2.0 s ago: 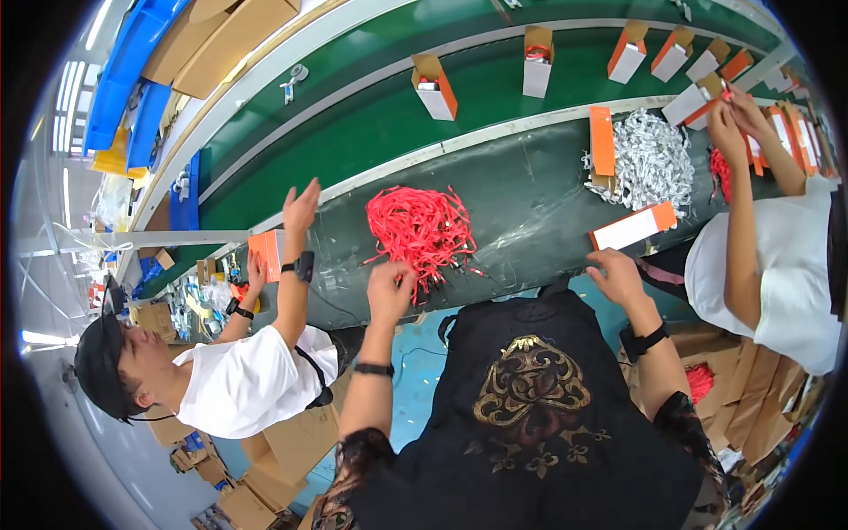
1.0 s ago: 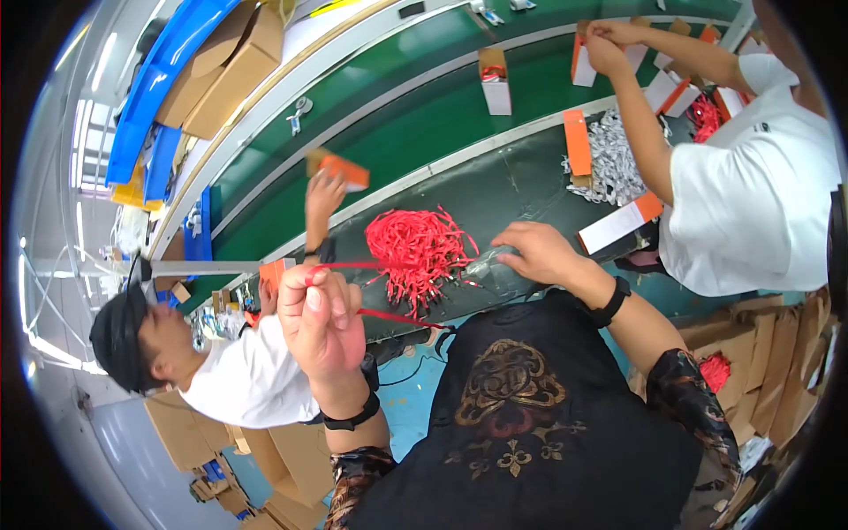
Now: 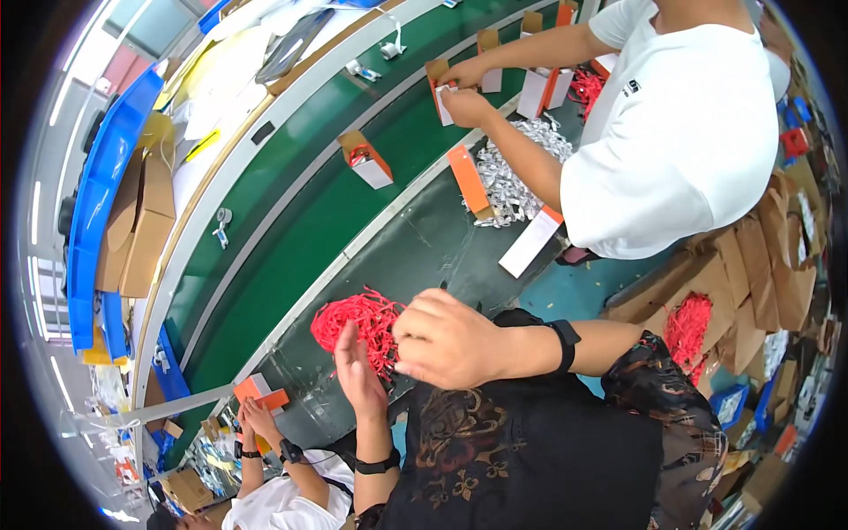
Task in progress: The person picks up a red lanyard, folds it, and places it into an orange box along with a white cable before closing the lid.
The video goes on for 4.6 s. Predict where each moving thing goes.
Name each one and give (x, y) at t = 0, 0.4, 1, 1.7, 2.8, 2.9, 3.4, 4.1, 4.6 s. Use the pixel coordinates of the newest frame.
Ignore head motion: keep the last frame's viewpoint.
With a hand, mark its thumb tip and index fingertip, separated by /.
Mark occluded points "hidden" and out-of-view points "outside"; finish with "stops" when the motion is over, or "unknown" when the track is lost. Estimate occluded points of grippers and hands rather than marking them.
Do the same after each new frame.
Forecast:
red lanyard: (380, 347) (406, 322) (398, 343) (412, 297) (404, 341) (403, 345) (412, 316) (408, 299) (410, 287)
coiled white cable: hidden hidden hidden (405, 282) (393, 324) (393, 329) (404, 311) (395, 300) (403, 294)
left hand: (358, 364)/(349, 328) (389, 327)/(431, 318) (391, 345)/(405, 348) (403, 312)/(419, 313) (399, 332)/(401, 327) (395, 332)/(399, 328) (409, 328)/(414, 322) (413, 317)/(405, 310) (420, 289)/(407, 287)
right hand: (403, 367)/(418, 353) (416, 335)/(423, 315) (479, 237)/(477, 231) (423, 283)/(412, 275) (397, 303)/(396, 297) (399, 311)/(395, 308) (414, 298)/(413, 297) (408, 297)/(412, 294) (425, 278)/(415, 284)

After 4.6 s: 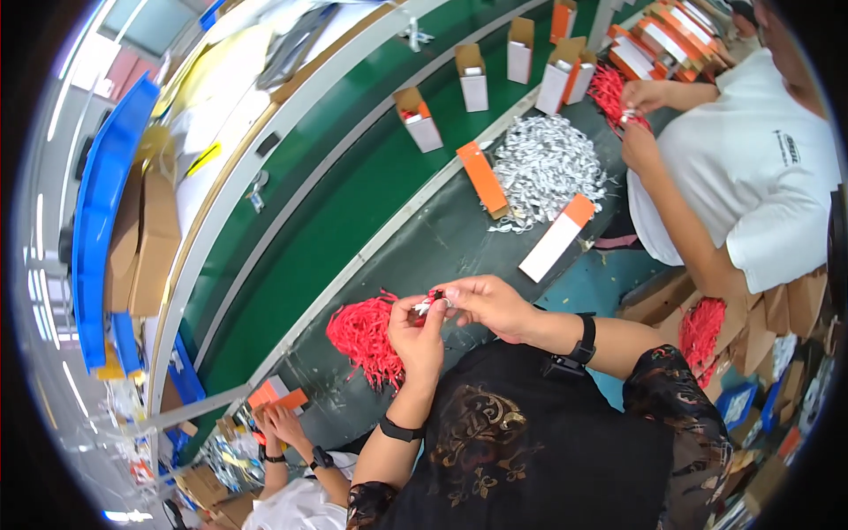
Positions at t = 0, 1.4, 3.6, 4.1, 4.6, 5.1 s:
orange and white box: (482, 179) (428, 283) (425, 363) (417, 371) (419, 367) (422, 385)
red lanyard: (432, 299) (456, 274) (436, 327) hidden hidden hidden
coiled white cable: (424, 306) (449, 286) hidden hidden hidden hidden
left hand: (442, 301)/(428, 298) (444, 294)/(412, 265) (471, 364)/(372, 350) (447, 355)/(366, 363) (452, 362)/(389, 348) (444, 381)/(411, 349)
right hand: (448, 291)/(437, 296) (468, 272)/(461, 261) (449, 355)/(447, 322) (427, 390)/(418, 328) (442, 378)/(420, 339) (438, 380)/(416, 285)

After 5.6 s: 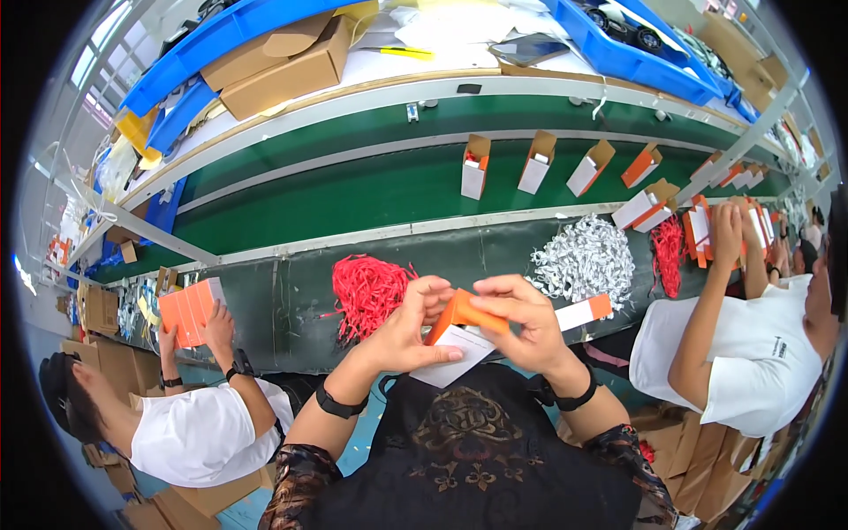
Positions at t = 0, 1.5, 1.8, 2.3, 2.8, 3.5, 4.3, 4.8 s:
orange and white box: (458, 343) (361, 329) (261, 296) stops
red lanyard: hidden hidden hidden hidden (425, 293) (372, 257) (396, 299) (406, 289)
left hand: (460, 355)/(458, 297) (410, 357)/(396, 307) (308, 322)/(278, 311) (326, 318)/(313, 307) (374, 367)/(370, 358) (371, 277)/(367, 265) (333, 263)/(349, 270) (392, 303)/(395, 278)
right hand: (488, 323)/(476, 302) (452, 302)/(448, 268) (481, 328)/(481, 313) (470, 346)/(472, 335) (426, 299)/(427, 293) (374, 256)/(373, 259) (424, 336)/(408, 305) (426, 291)/(436, 307)

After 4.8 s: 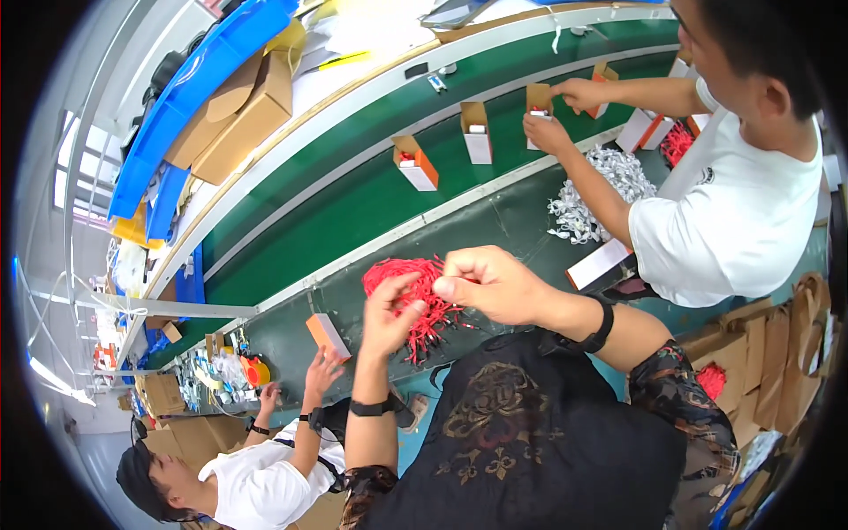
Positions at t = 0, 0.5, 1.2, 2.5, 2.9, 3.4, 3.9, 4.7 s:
red lanyard: (424, 289) (484, 293) (415, 302) (463, 307) (476, 281) (473, 301) (492, 290) (465, 289)
coiled white cable: hidden hidden hidden (463, 316) (468, 251) (471, 285) (484, 288) (461, 295)
left hand: (419, 303)/(414, 279) (456, 314)/(462, 323) (416, 301)/(425, 312) (458, 292)/(459, 305) (475, 300)/(492, 300) (481, 318)/(474, 307) (493, 304)/(495, 301) (458, 300)/(461, 283)
right hand: (436, 288)/(452, 300) (505, 238)/(521, 269) (557, 239)/(556, 236) (477, 315)/(474, 308) (487, 260)/(487, 258) (487, 303)/(485, 300) (497, 297)/(496, 292) (472, 299)/(471, 292)

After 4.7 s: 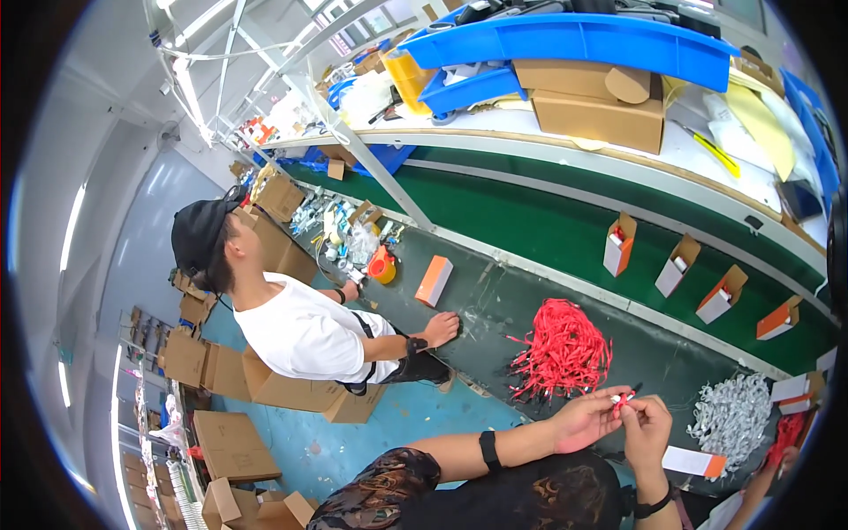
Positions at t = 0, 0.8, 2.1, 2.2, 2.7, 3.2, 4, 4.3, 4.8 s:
orange and white box: (693, 462) (693, 462) (622, 404) (619, 403) (619, 405) (619, 422) (656, 468) (662, 463) (661, 458)
red lanyard: (625, 397) (617, 406) (656, 429) (638, 423) hidden hidden hidden hidden hidden
coiled white cable: (619, 399) (617, 412) (654, 424) hidden hidden hidden hidden hidden hidden
left hand: (612, 400)/(625, 390) (612, 419)/(625, 414) (601, 408)/(612, 373) (598, 404)/(605, 373) (575, 421)/(596, 391) (563, 432)/(616, 408) (625, 396)/(647, 386) (652, 386)/(660, 373) (657, 376)/(667, 357)
right hand: (624, 410)/(629, 405) (619, 433)/(622, 420) (655, 439)/(664, 421) (634, 433)/(640, 419) (621, 438)/(629, 413) (614, 433)/(647, 381) (638, 411)/(652, 390) (664, 407)/(668, 390) (674, 396)/(672, 379)

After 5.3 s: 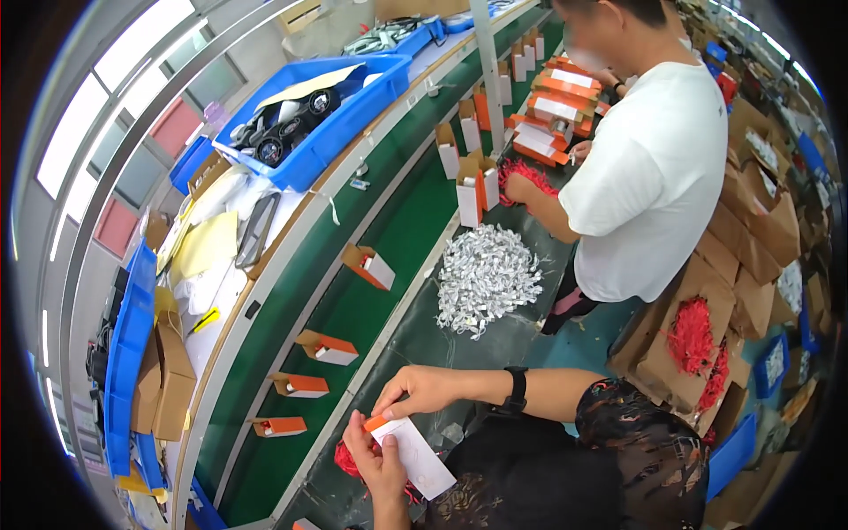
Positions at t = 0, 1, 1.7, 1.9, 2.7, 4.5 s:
orange and white box: (411, 454) (404, 445) (337, 509) stops
red lanyard: hidden hidden hidden hidden (336, 495) (345, 427)
left hand: (380, 436)/(354, 415) (434, 459)/(395, 434) (358, 506)/(333, 516) (367, 486)/(351, 488) (331, 498)/(327, 495) (397, 415)/(381, 401)
right hand: (388, 416)/(374, 414) (400, 411)/(387, 404) (483, 417)/(477, 408) (488, 424)/(484, 414) (485, 413)/(479, 405) (346, 446)/(360, 462)

